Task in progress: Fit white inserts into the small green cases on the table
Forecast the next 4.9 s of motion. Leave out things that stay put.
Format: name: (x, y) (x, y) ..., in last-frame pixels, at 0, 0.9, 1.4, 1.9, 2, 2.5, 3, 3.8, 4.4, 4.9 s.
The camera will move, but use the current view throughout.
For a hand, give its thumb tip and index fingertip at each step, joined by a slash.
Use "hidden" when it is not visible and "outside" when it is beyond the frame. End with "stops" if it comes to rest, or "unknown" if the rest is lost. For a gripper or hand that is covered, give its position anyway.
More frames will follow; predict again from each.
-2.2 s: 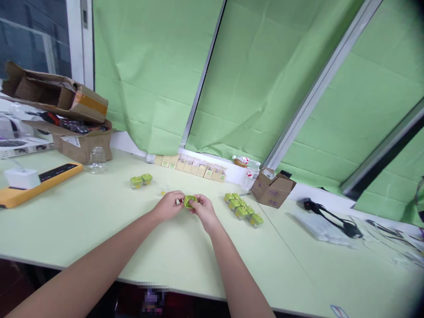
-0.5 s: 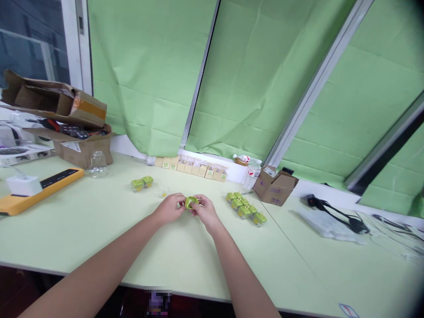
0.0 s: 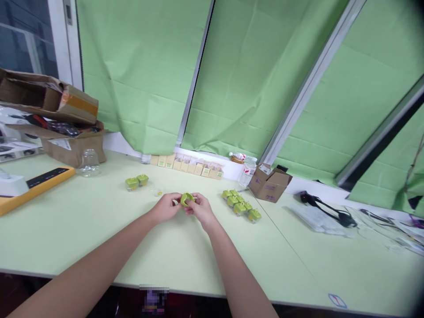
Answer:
small green case: (186, 200) (183, 194) (188, 199) (187, 198) (185, 199) (182, 198) (176, 196) (182, 200) (187, 197) (188, 196)
left hand: (184, 204)/(187, 205) (182, 193)/(183, 194) (185, 198)/(185, 202) (185, 193)/(188, 199) (186, 193)/(189, 199) (181, 189)/(184, 200) (175, 184)/(180, 199) (184, 191)/(186, 202) (186, 195)/(192, 199) (186, 194)/(190, 195)
right hand: (185, 199)/(188, 198) (193, 197)/(192, 196) (189, 200)/(185, 201) (190, 201)/(188, 202) (189, 201)/(187, 203) (186, 201)/(185, 202) (199, 196)/(196, 193) (184, 200)/(181, 201) (190, 199)/(188, 199) (190, 199)/(186, 198)

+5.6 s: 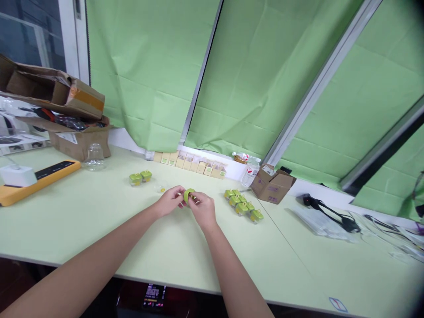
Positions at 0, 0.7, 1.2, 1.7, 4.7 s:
right hand: (191, 198)/(186, 196) (191, 199)/(186, 199) (190, 199)/(186, 198) (189, 196)/(190, 196) outside

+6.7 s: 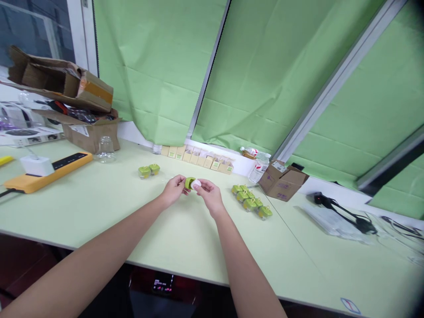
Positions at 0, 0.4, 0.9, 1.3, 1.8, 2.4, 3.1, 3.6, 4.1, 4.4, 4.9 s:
small green case: (189, 184) (188, 184) (188, 185) (190, 181) (189, 178) (189, 178) (191, 190) (202, 187) (208, 184) (203, 187) (200, 186)
left hand: (190, 179)/(188, 183) (189, 180)/(187, 184) (191, 182)/(187, 185) (190, 177)/(193, 179) (190, 179)/(193, 179) (189, 178)/(193, 179) (199, 196)/(197, 190) (195, 194)/(193, 184) (190, 189)/(189, 179) (177, 183)/(177, 169) (186, 202)/(188, 181)
right hand: (195, 186)/(197, 181) (193, 187)/(195, 182) (191, 192)/(194, 182) (194, 189)/(196, 181) (194, 187)/(195, 180) (192, 187)/(196, 178) (195, 185)/(194, 186) (205, 182)/(203, 185) (210, 181)/(208, 184) (208, 181)/(206, 185) (207, 181)/(204, 186)

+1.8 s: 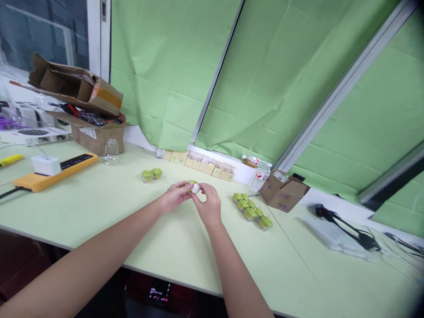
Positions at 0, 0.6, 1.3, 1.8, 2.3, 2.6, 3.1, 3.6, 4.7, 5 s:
small green case: (191, 185) (191, 184) (193, 196) (203, 193) (209, 191) (204, 194) (202, 192) (199, 194) (189, 203) (214, 214)
white insert: (195, 188) (194, 188) (198, 194) (201, 198) (204, 192) (200, 195) (199, 196) hidden hidden hidden
clear plastic case base: hidden hidden hidden hidden hidden hidden (185, 198) (186, 208) (187, 208) (213, 219)
left hand: (192, 185)/(195, 185) (191, 185)/(194, 185) (200, 202)/(198, 196) (196, 201)/(194, 190) (191, 195)/(191, 185) (179, 188)/(179, 174) (186, 208)/(189, 187) (188, 215)/(194, 188) (189, 214)/(193, 204) (192, 204)/(194, 194)
right hand: (195, 193)/(197, 186) (194, 194)/(197, 185) (197, 191)/(196, 192) (206, 189)/(204, 192) (211, 188)/(209, 191) (209, 188)/(207, 192) (208, 188)/(205, 192) (206, 189)/(203, 193) (191, 198)/(189, 199) (218, 207)/(217, 209)

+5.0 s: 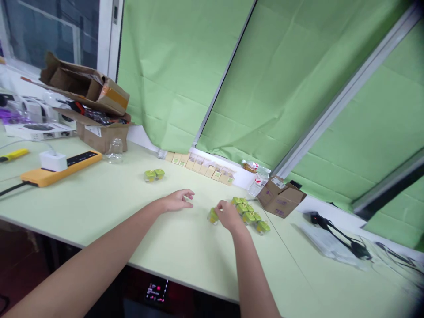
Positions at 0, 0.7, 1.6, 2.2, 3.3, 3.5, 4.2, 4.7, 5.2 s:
small green case: (213, 216) (263, 225) (259, 226) stops
clear plastic case base: (213, 221) hidden hidden (255, 232) stops
small green case: (150, 176) (150, 176) (174, 191) (190, 200) (196, 194) (195, 193) (194, 194) (189, 192) (185, 188)
white insert: hidden hidden hidden hidden hidden hidden (189, 198) (194, 199) (198, 200)
left hand: (192, 206)/(194, 196) (192, 206)/(194, 199) (160, 175)/(157, 163) (189, 209)/(191, 196) (189, 200)/(198, 192) (189, 200)/(197, 193) (191, 203)/(200, 192) (190, 198)/(196, 188) (188, 193)/(189, 184)
right hand: (217, 209)/(216, 211) (257, 220)/(259, 221) (234, 179)/(232, 174) (191, 198)/(190, 196) (192, 194)/(193, 189) (191, 195)/(191, 191) (195, 197)/(191, 194) unknown

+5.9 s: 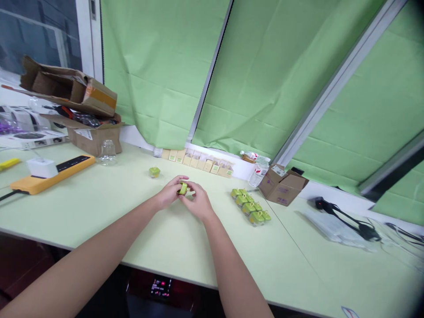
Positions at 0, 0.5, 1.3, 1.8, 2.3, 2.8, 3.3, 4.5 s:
small green case: (184, 189) (188, 188) (187, 188) (190, 187) (196, 187) (186, 198) stops
left hand: (184, 188)/(189, 180) (186, 188)/(183, 186) (188, 190)/(188, 188) (189, 186)/(187, 187) (183, 177)/(181, 179) (181, 175)/(178, 175) (189, 185)/(186, 182) (192, 183)/(192, 182)
right hand: (182, 197)/(183, 183) (185, 196)/(185, 181) (186, 195)/(186, 182) (187, 193)/(189, 181) (193, 192)/(197, 182) (182, 205)/(187, 195) (189, 190)/(187, 185) (196, 185)/(197, 185)

